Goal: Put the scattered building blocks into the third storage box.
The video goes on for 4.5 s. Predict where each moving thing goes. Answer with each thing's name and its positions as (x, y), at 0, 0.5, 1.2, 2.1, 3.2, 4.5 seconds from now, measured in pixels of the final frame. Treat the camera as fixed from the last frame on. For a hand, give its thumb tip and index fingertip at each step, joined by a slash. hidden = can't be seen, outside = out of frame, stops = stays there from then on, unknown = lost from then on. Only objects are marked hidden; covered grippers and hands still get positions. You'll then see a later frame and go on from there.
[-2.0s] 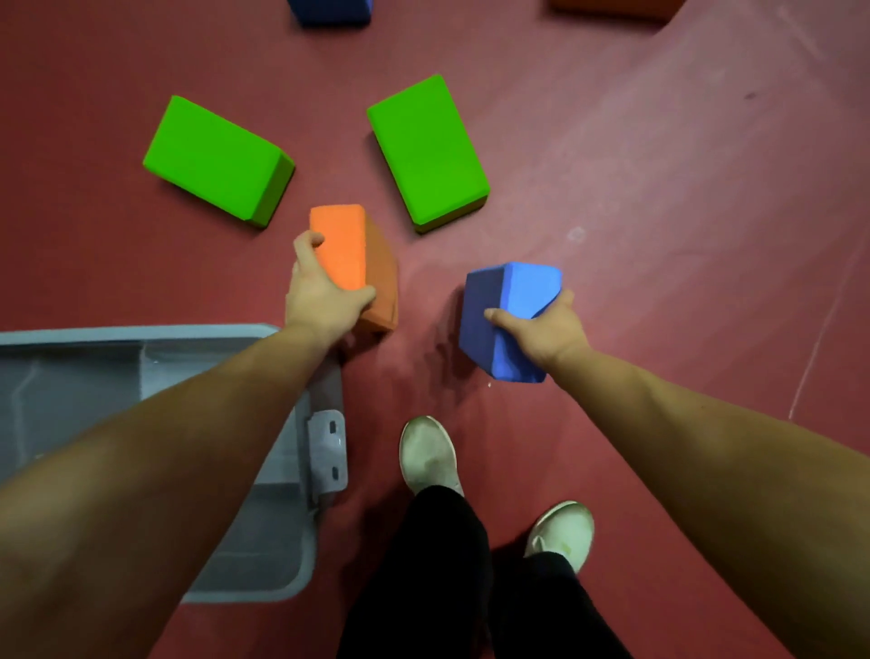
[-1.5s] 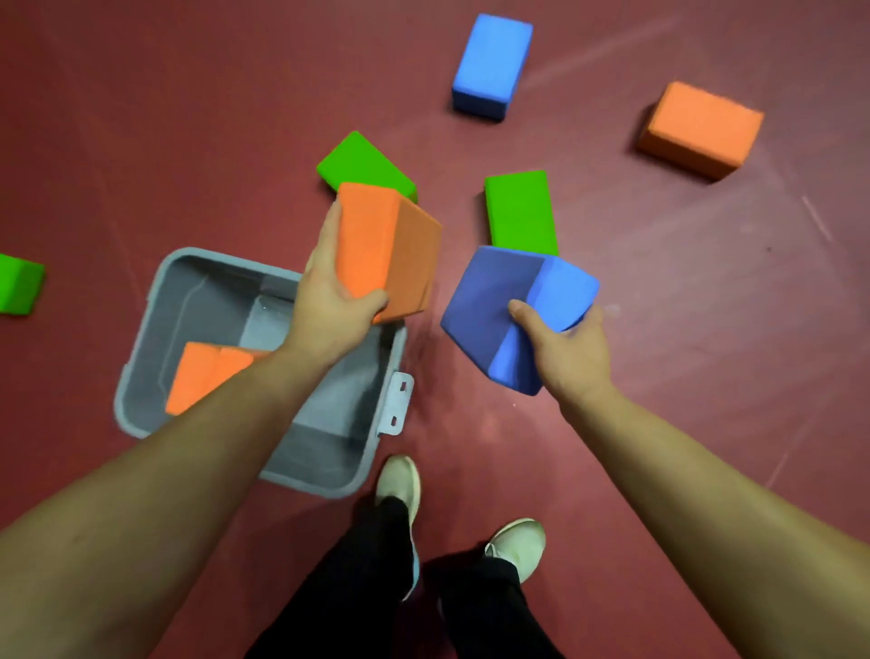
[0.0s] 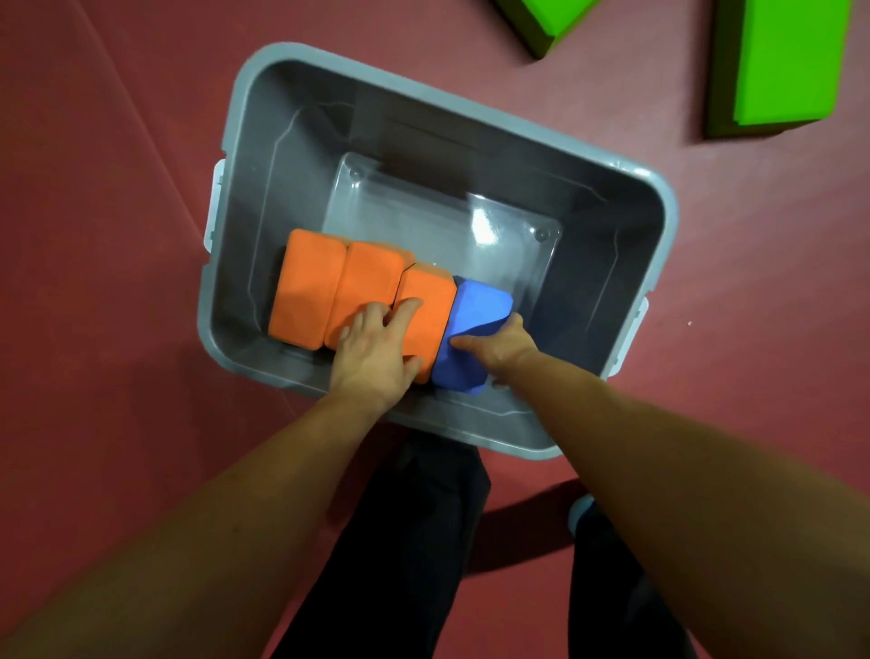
orange foam block: (426, 315) (421, 333) stops
blue foam block: (472, 330) (475, 349) stops
green foam block: (546, 22) (546, 22) (546, 22) outside (237, 2) (345, 163)
green foam block: (780, 62) (780, 62) (786, 49) outside outside (397, 151)
left hand: (418, 359)/(412, 298) (465, 162)/(449, 142) outside/(617, 28) outside/(535, 3) outside (320, 142)/(235, 70)
right hand: (453, 336)/(504, 317) (581, 152)/(610, 125) (775, 11)/outside outside outside (335, 100)/(462, 34)

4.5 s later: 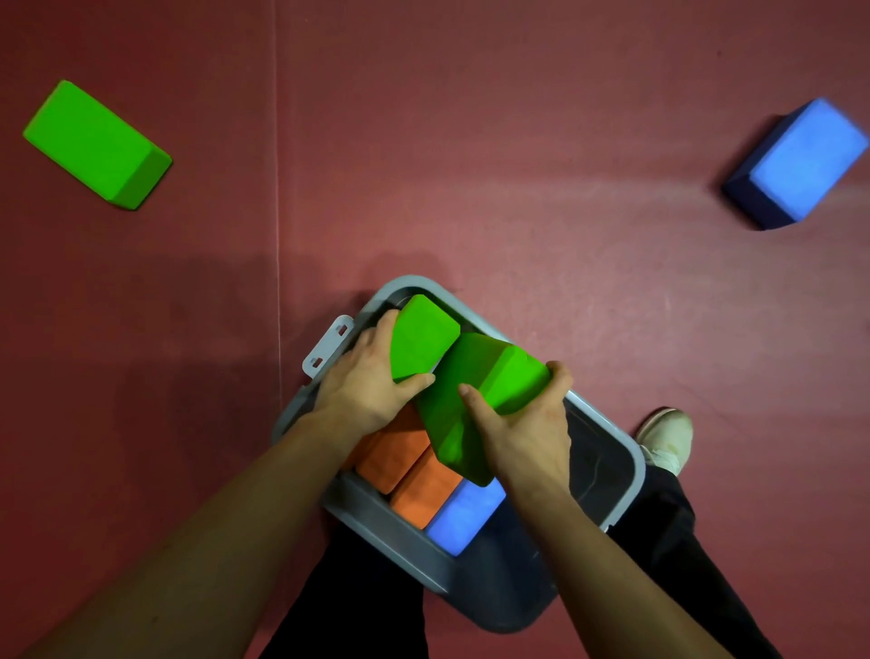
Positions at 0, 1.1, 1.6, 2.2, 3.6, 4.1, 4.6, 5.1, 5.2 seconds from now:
green foam block: (423, 337) (417, 348) (414, 343) (397, 354) (397, 354) (397, 354) (397, 354) (397, 354) hidden
green foam block: (478, 398) (453, 381) (445, 372) (447, 412) hidden hidden hidden hidden hidden
left hand: (433, 376)/(396, 307) (402, 358)/(396, 320) (399, 352)/(397, 315) (417, 324)/(396, 282) unknown
right hand: (462, 386)/(543, 363) (444, 379)/(492, 349) (431, 370)/(473, 356) (493, 328)/(527, 323) unknown

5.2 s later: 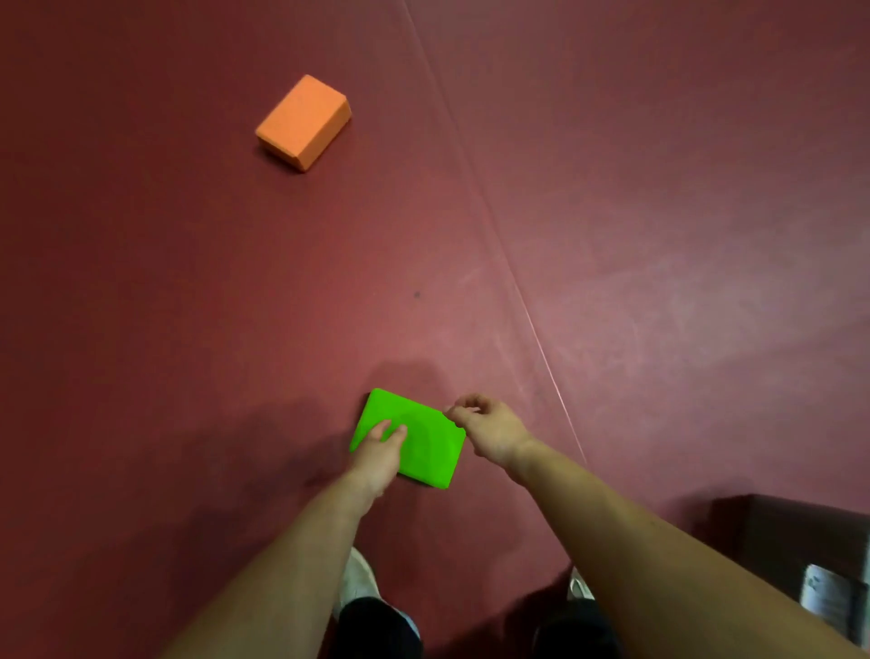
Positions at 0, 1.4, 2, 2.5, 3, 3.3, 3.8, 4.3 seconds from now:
green foam block: (411, 438) (398, 278) (204, 135) (152, 66) (188, 95) (189, 124) (199, 129) (207, 121)
orange foam block: (303, 122) (303, 122) (303, 122) (303, 122) (303, 122) (302, 119) (318, 139) (323, 112)
left hand: (406, 425)/(392, 419) (392, 275)/(355, 277) (160, 108)/(145, 128) (123, 26)/(107, 46) (183, 67)/(170, 74) (190, 97)/(180, 101) (196, 96)/(190, 103) (210, 86)/(206, 98)
right hand: (444, 412)/(451, 418) (465, 284)/(471, 265) (228, 7)/(269, 28) outside (238, 66)/(248, 60) (270, 120)/(247, 99) (270, 158)/(246, 139) (268, 108)/(268, 118)

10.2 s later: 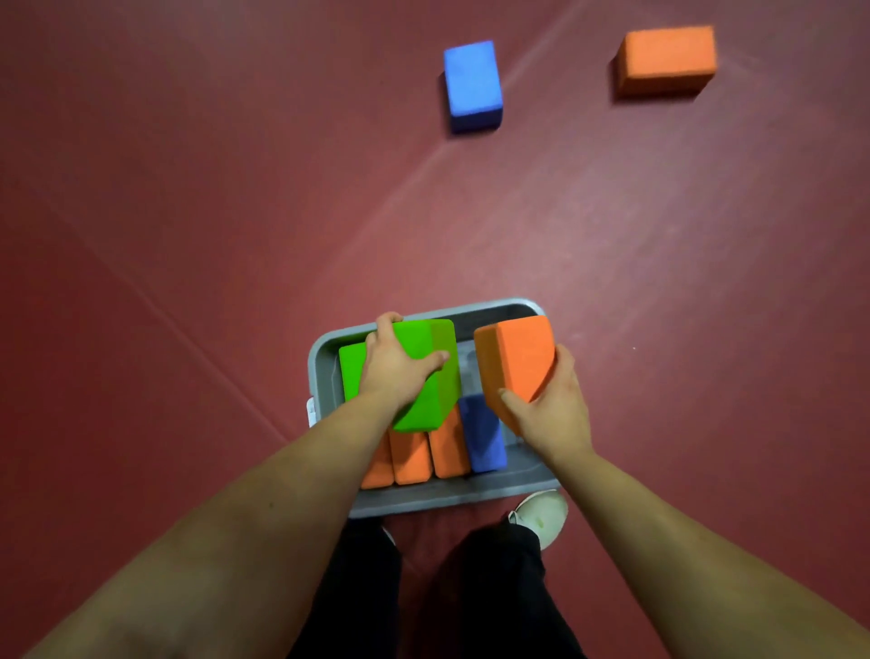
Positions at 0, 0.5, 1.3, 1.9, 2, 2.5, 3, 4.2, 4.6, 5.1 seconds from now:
orange foam block: (515, 367) (482, 354) (465, 356) (460, 363) (461, 363) stops
left hand: (446, 354)/(402, 321) (448, 353)/(412, 324) (435, 365)/(414, 331) (429, 368)/(414, 337) (434, 365)/(420, 335) (467, 342)/(448, 315) (564, 479)/(477, 399) outside outside outside
right hand: (503, 392)/(548, 348) (467, 375)/(508, 336) (461, 371)/(483, 344) (467, 379)/(479, 359) (467, 376)/(483, 351) (508, 348)/(525, 332) (676, 480)/(664, 443) outside outside outside

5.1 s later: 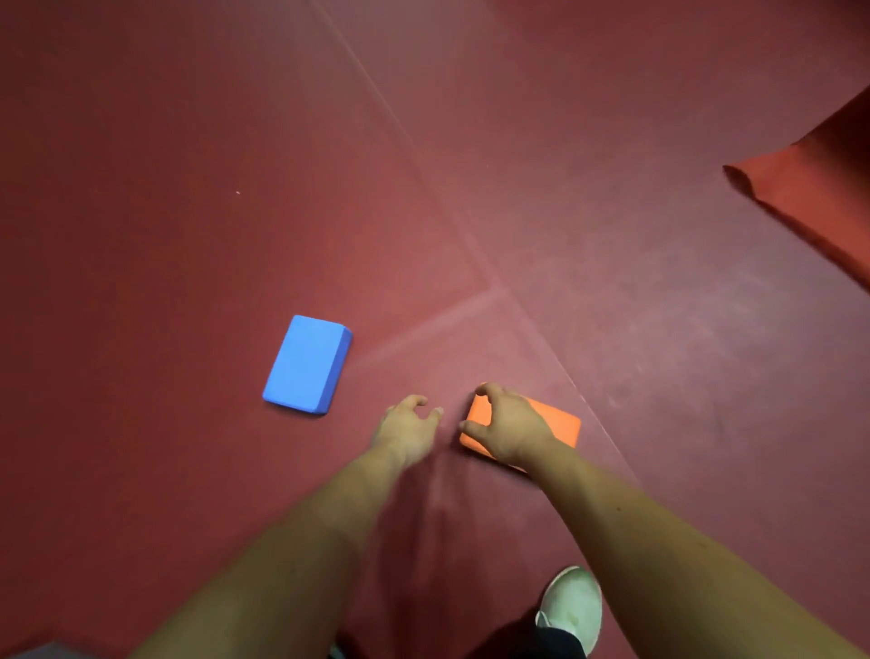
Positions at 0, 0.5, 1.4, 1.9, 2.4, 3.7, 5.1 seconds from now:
blue foam block: (307, 364) (307, 364) (307, 364) (306, 359) (329, 375) (154, 610) outside
orange foam block: (527, 431) (527, 431) (502, 408) (502, 408) (500, 404) (204, 567) outside
left hand: (441, 407)/(428, 401) (433, 401)/(424, 401) (312, 388)/(311, 412) (313, 383)/(328, 403) (351, 398)/(348, 404) (149, 632)/outside outside
right hand: (458, 423)/(478, 393) (463, 457)/(468, 392) (414, 408)/(449, 382) (440, 386)/(478, 370) (459, 466)/(418, 411) outside/(138, 563) outside

